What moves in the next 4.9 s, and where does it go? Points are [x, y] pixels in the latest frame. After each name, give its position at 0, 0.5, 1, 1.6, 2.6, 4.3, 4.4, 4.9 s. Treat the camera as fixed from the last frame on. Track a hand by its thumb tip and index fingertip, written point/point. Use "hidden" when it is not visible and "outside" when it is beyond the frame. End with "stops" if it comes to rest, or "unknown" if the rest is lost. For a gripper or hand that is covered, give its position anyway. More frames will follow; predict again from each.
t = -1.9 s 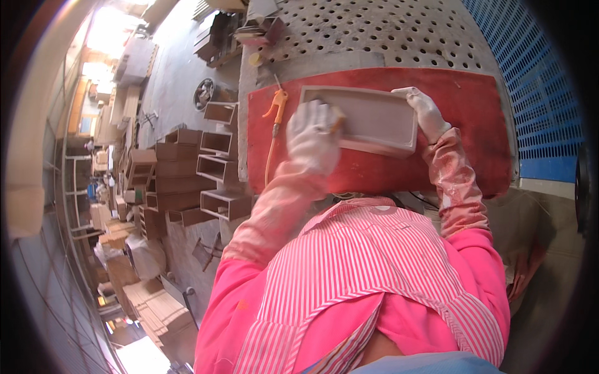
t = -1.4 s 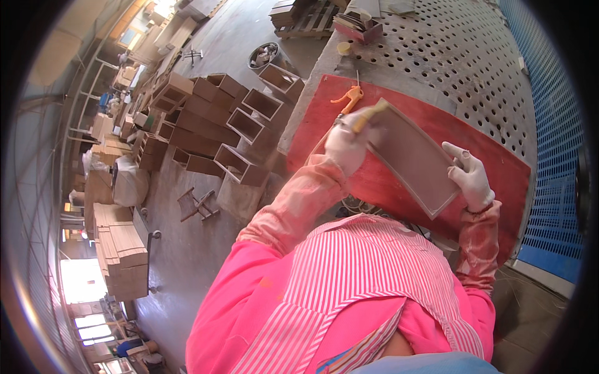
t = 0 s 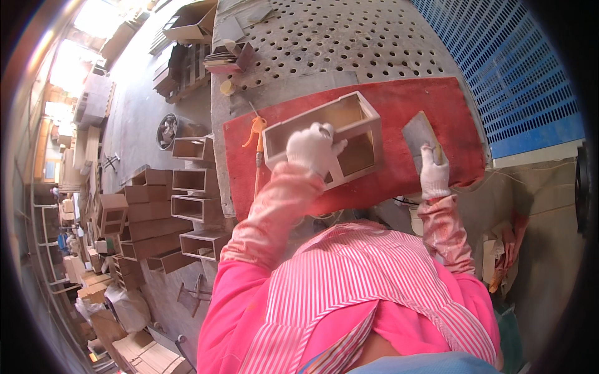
brown wooden box with cut-out windows: [326, 142] [329, 167] [324, 168] [333, 163] [343, 155] [342, 164] [342, 163] [348, 173]
dark grey sanding sponge: [422, 138] [366, 123] [337, 144] [314, 142] [272, 224] [313, 144] [326, 141] [401, 152]
left hand: [343, 143]/[324, 137] [364, 186]/[349, 184] [366, 184]/[353, 181] [338, 190]/[334, 169] [300, 175]/[310, 171] [303, 182]/[296, 178] [302, 182]/[296, 179] [304, 187]/[300, 173]
right hand: [424, 145]/[425, 146] [372, 138]/[375, 111] [354, 154]/[335, 130] [338, 144]/[315, 123] [320, 219]/[303, 211] [313, 148]/[314, 142] [327, 146]/[331, 140] [403, 149]/[398, 142]

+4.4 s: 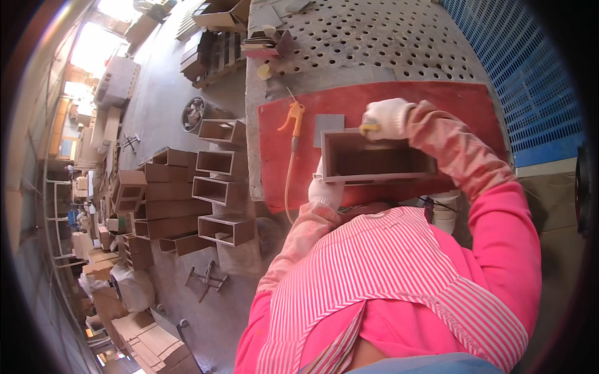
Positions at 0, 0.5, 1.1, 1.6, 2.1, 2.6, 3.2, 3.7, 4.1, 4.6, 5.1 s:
brown wooden box with cut-out windows: [377, 155] [383, 164] [388, 136] [391, 138] [360, 144] [361, 142] [359, 142] [359, 140] [358, 143] [362, 143] [365, 142]
dark grey sanding sponge: [371, 128] [441, 147] [448, 127] stops
light grey sanding sponge: [328, 129] [328, 129] [328, 129] [335, 128] [313, 137] [419, 162] [417, 146] [417, 150] [349, 115] [362, 113] [397, 108]
left hand: [337, 170]/[330, 167] [338, 175]/[334, 162] [328, 123]/[322, 122] [334, 137]/[315, 118] [296, 132]/[303, 139] [371, 179]/[377, 163] [381, 176]/[376, 162] [379, 176]/[375, 162] [379, 177]/[377, 160] [381, 177]/[379, 162] [384, 176]/[382, 161]
right hand: [367, 135]/[370, 130] [438, 146]/[434, 140] [424, 134]/[431, 106] [432, 135]/[427, 105] [376, 138]/[376, 113] [411, 148]/[410, 137] [403, 134]/[405, 131] [405, 135]/[405, 132] [343, 112]/[351, 108] [350, 114]/[358, 109] [380, 107]/[384, 105]

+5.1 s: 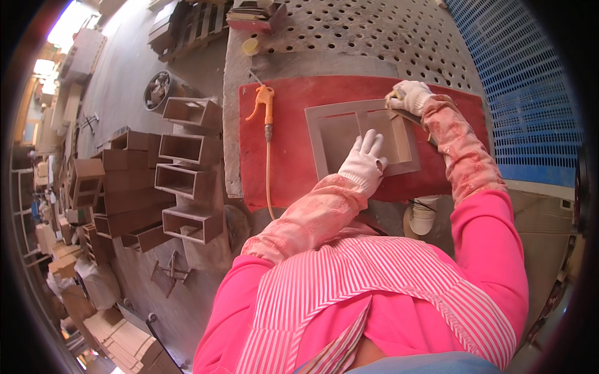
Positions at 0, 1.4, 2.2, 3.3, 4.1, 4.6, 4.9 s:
brown wooden box with cut-out windows: [362, 139] [356, 139] [353, 138] stops
light grey sanding sponge: [401, 108] [319, 135] [361, 176] [401, 173] [362, 130] [363, 159] [336, 106]
left hand: [380, 178]/[379, 162] [321, 152]/[314, 130] [360, 195]/[356, 173] [393, 188]/[397, 166] [365, 146]/[358, 123] [361, 168]/[360, 146] [337, 116]/[331, 94]
right hand: [383, 105]/[384, 103] [351, 137]/[347, 102] [346, 133]/[343, 99] [381, 121]/[381, 92] [383, 123]/[383, 93] [381, 124]/[381, 94] [382, 124]/[389, 92]

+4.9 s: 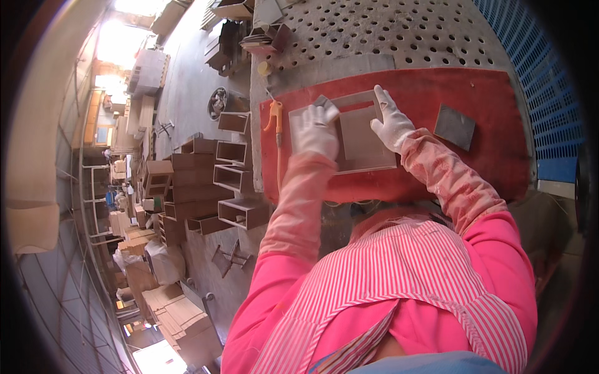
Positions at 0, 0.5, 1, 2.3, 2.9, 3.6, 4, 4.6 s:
brown wooden box with cut-out windows: [344, 135] [342, 135] [336, 135] [335, 152] [333, 129] [343, 152] [343, 149] [347, 145]
light grey sanding sponge: [323, 110] [374, 101] [349, 134] [367, 86] [310, 147] hidden hidden hidden
left hand: [327, 120]/[317, 100] [365, 118]/[369, 94] [344, 147]/[343, 144] [371, 114]/[384, 87] [345, 152]/[358, 125] [383, 102]/[396, 85] [389, 112]/[398, 87] [391, 114]/[396, 82]
right hand: [375, 121]/[380, 86] [381, 106]/[382, 92] [371, 88]/[369, 87] [359, 139]/[357, 132] [366, 152]/[360, 146] [361, 152]/[354, 139] [357, 143]/[352, 129] [361, 139]/[356, 127]

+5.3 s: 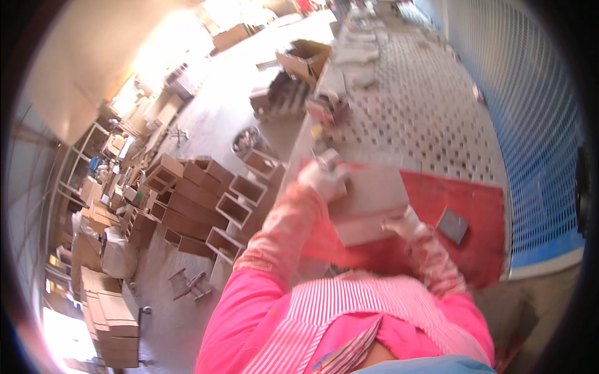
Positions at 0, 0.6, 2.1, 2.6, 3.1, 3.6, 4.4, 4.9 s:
brown wooden box with cut-out windows: [367, 204] [368, 203] [364, 217] [366, 212] [362, 210] [359, 219] [364, 210] [364, 202]
light grey sanding sponge: [328, 161] [356, 224] [373, 171] [352, 199] [352, 233] [389, 180] [379, 204] [337, 205]
left hand: [344, 173]/[338, 164] [361, 202]/[353, 207] [390, 158]/[385, 141] [369, 188]/[372, 166] [380, 248]/[389, 229] [412, 173]/[409, 154] [409, 207]/[411, 188] [346, 179]/[333, 166]
right hand: [382, 223]/[381, 217] [385, 240]/[377, 234] [367, 257]/[365, 249] [372, 255]/[372, 248] [370, 253]/[369, 248] [373, 244]/[367, 243] [369, 256]/[368, 246] [386, 194]/[379, 197]

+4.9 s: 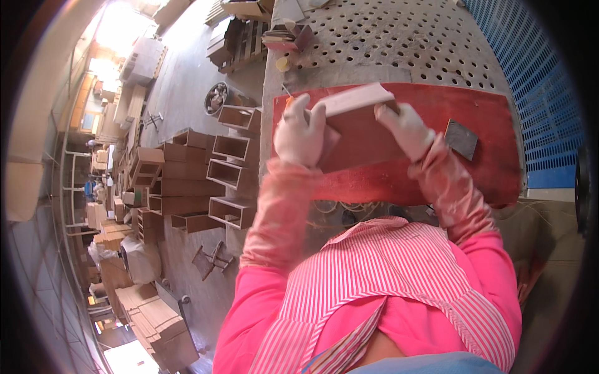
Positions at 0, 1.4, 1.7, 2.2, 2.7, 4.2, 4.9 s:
brown wooden box with cut-out windows: [354, 129] [359, 115] [364, 118] [360, 123] [357, 110] [362, 120] [401, 107]
light grey sanding sponge: [323, 140] [330, 128] [331, 114] [357, 104] [381, 95] hidden [331, 155]
left hand: [324, 108]/[306, 97] [366, 167]/[396, 137] [353, 118]/[367, 89] [382, 129]/[397, 103] [419, 129]/[427, 111] [369, 143]/[376, 104] [311, 123]/[296, 115]
right hand: [378, 115]/[370, 120] [382, 142]/[378, 135] [384, 141]/[379, 133] [381, 140]/[375, 130] [380, 119]/[369, 107] [385, 139]/[381, 134] [464, 102]/[454, 98]

